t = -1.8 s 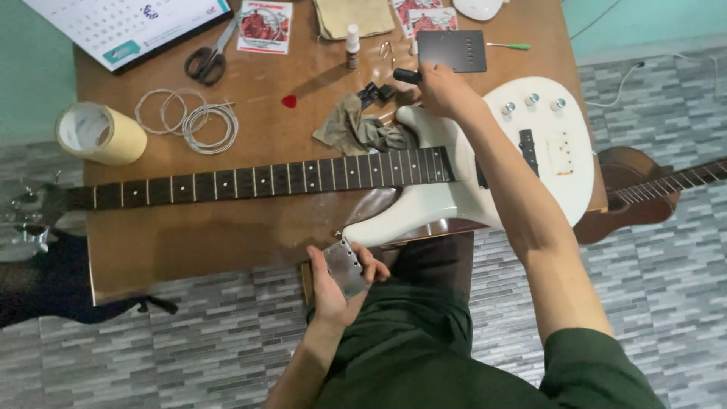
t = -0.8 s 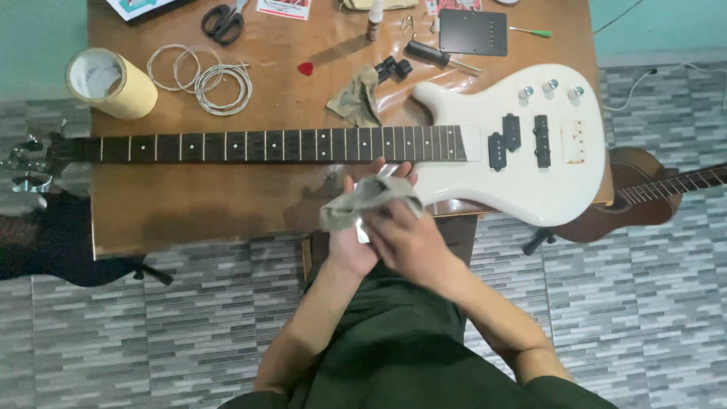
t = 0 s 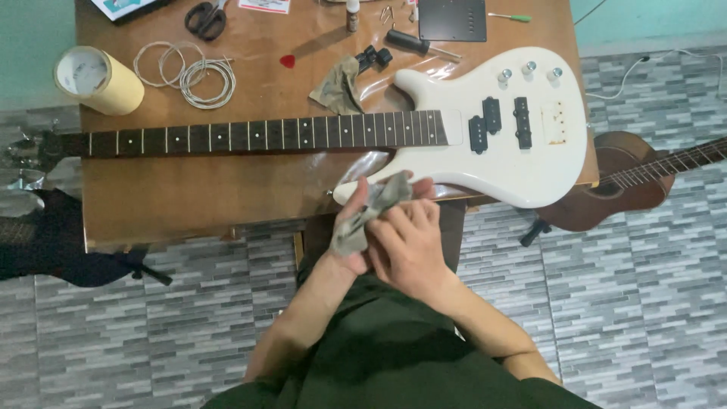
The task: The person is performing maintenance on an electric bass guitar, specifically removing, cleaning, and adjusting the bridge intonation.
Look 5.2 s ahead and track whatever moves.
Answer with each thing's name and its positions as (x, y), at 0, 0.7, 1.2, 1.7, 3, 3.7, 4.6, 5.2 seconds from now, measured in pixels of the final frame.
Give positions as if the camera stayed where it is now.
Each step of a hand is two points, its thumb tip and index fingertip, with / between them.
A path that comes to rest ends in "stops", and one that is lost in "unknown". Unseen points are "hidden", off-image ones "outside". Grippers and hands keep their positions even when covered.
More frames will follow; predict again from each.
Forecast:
chrome bass bridge: (368, 217) (381, 209) (282, 221) (303, 215) (331, 251) (323, 260) (343, 258) (312, 239)
grey-green rag with dark stains: (369, 212) (363, 221) (370, 94) (383, 96) stops
olive-khaki rag: (337, 87) (337, 87) (337, 87) (357, 137) (329, 200) (327, 217) (327, 214) (346, 259)
left hand: (363, 172)/(412, 172) (368, 183)/(404, 182) (249, 194)/(288, 170) (268, 185)/(307, 157) (311, 193)/(365, 175) (299, 193)/(345, 174) (331, 208)/(365, 172) (272, 239)/(348, 185)
right hand: (367, 232)/(370, 229) (371, 230)/(374, 219) (366, 95)/(381, 77) (355, 153)/(363, 160) (322, 296)/(315, 213) (327, 307)/(320, 233) (343, 298)/(323, 228) (335, 351)/(348, 281)

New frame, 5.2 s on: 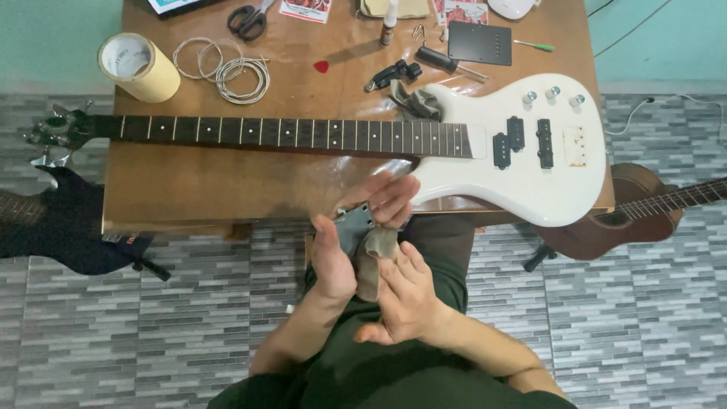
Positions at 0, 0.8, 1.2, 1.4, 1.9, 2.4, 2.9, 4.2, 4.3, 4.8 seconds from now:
chrome bass bridge: (353, 225) (354, 225) (355, 225) (355, 225) (362, 164) (371, 221) (375, 218) (366, 220) (366, 223) (374, 235)
olive-khaki rag: (376, 252) (384, 243) (375, 250) (371, 253) (370, 186) (367, 181) (411, 175) (438, 170) (405, 205) (387, 182)
left hand: (318, 219)/(390, 177) (367, 248)/(403, 228) (332, 227)/(423, 219) (321, 218)/(410, 211) (343, 153)/(380, 147) (347, 185)/(373, 189) (361, 182)/(380, 198) (344, 186)/(370, 200) (340, 185)/(369, 206) (359, 189)/(383, 223)
right hand: (361, 343)/(374, 276) (375, 360)/(361, 273) (373, 358)/(365, 282) (365, 346)/(361, 276) (374, 219)/(363, 209) (382, 179)/(383, 185) (414, 148)/(414, 166) (431, 174)/(431, 173) (402, 210)/(400, 218) (379, 201)/(379, 205)

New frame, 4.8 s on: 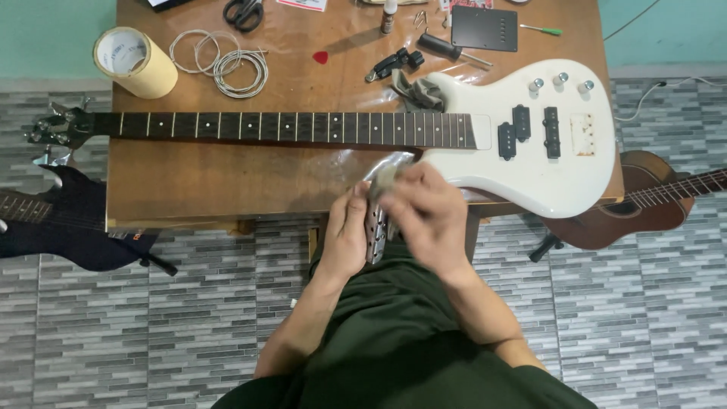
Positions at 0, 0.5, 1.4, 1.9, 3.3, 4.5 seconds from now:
chrome bass bridge: (376, 231) (375, 233) (386, 235) (392, 236) (371, 208) (386, 217)
olive-khaki rag: (389, 176) (395, 216) (385, 219) (426, 192) (376, 249) (415, 203)
left hand: (359, 184)/(385, 218) (355, 182)/(377, 213) (356, 204)/(383, 243) (361, 194)/(386, 238) (357, 201)/(355, 189) (345, 184)/(393, 205)
right hand: (381, 196)/(380, 200) (397, 249)/(387, 231) (399, 208)/(396, 211) (451, 171)/(432, 171) (391, 252)/(388, 237) (406, 190)/(398, 186)

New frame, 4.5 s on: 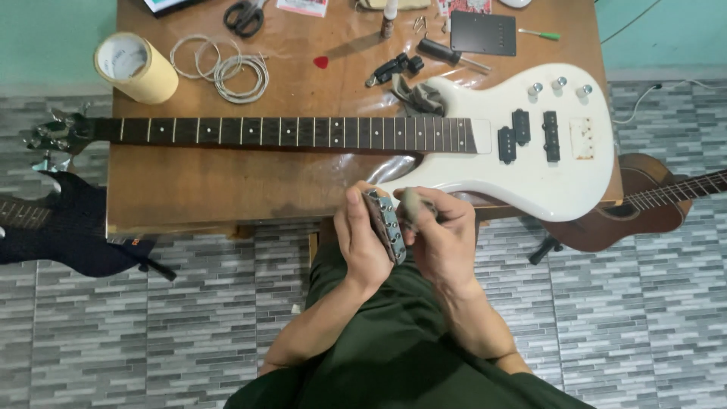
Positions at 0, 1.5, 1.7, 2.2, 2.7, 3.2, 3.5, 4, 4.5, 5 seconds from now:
chrome bass bridge: (386, 225) (393, 250) (396, 250) (401, 235) (398, 233) (385, 209) (382, 205) (391, 213) (393, 215) (381, 204)
olive-khaki rag: (415, 210) (423, 220) (434, 216) (460, 209) (446, 178) (401, 242) (384, 237) (402, 243) (437, 184) (404, 229)
left hand: (345, 193)/(392, 213) (395, 186)/(412, 237) (392, 190)/(402, 238) (397, 184)/(409, 224) (381, 184)/(403, 230) (359, 185)/(385, 201) (356, 184)/(386, 210) (361, 185)/(388, 223) (366, 176)/(391, 209) (348, 186)/(384, 202)
right hand: (406, 197)/(398, 194) (402, 220)/(413, 224) (410, 225)/(423, 226) (436, 214)/(434, 198) (485, 164)/(427, 166) (410, 250)/(391, 232) (398, 232)/(379, 226) (408, 241)/(410, 238) (452, 168)/(433, 167) (408, 240)/(404, 223)

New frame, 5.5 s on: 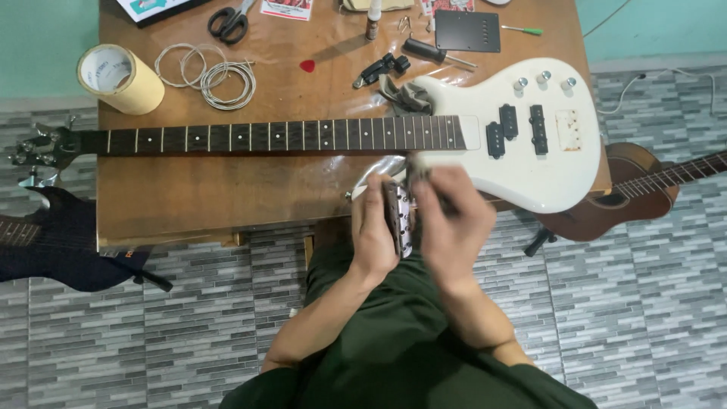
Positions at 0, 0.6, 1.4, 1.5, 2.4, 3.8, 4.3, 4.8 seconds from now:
chrome bass bridge: (399, 218) (382, 205) (381, 204) (376, 203) (388, 210) (407, 214) (408, 223) (414, 235)
olive-khaki rag: (420, 176) (410, 223) (423, 205) (421, 192) (428, 198) (462, 159) (430, 195) (433, 196)
left hand: (370, 175)/(402, 200) (349, 181)/(389, 198) (334, 189)/(382, 192) (325, 190)/(373, 190) (337, 194)/(383, 199) (385, 185)/(418, 207) (406, 176)/(448, 162) (394, 175)/(444, 157)
right hand: (413, 178)/(414, 177) (402, 223)/(406, 217) (424, 208)/(424, 208) (427, 201)/(420, 200) (426, 195)/(426, 196) (466, 148)/(456, 154) (428, 219)/(432, 208) (448, 189)/(444, 178)

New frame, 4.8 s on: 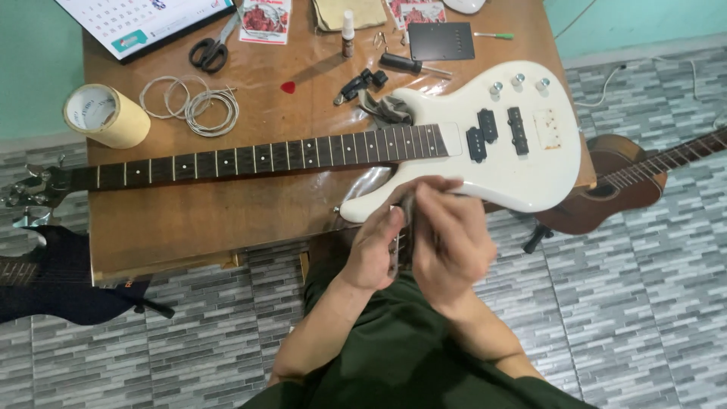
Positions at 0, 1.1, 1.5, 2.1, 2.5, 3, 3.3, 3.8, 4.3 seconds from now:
chrome bass bridge: (395, 248) (385, 214) (392, 240) (379, 204) (382, 217) (385, 223) (376, 217) (358, 206) (340, 206)
olive-khaki rag: (409, 209) (394, 233) (397, 214) (393, 232) (395, 234) (415, 178) (382, 200) (413, 219) (350, 224)
left hand: (370, 191)/(418, 169) (373, 209)/(410, 195) (358, 207)/(392, 208) (349, 200)/(365, 189) (361, 220)/(387, 230) (353, 197)/(388, 203) (356, 190)/(383, 200) (316, 188)/(353, 164) (302, 197)/(340, 169)
right hand: (423, 201)/(417, 191) (408, 212)/(399, 211) (418, 216)/(406, 216) (404, 232)/(403, 225) (397, 222)/(403, 219) (439, 197)/(431, 185) (398, 236)/(381, 219) (442, 231)/(436, 211) (349, 251)/(340, 242)

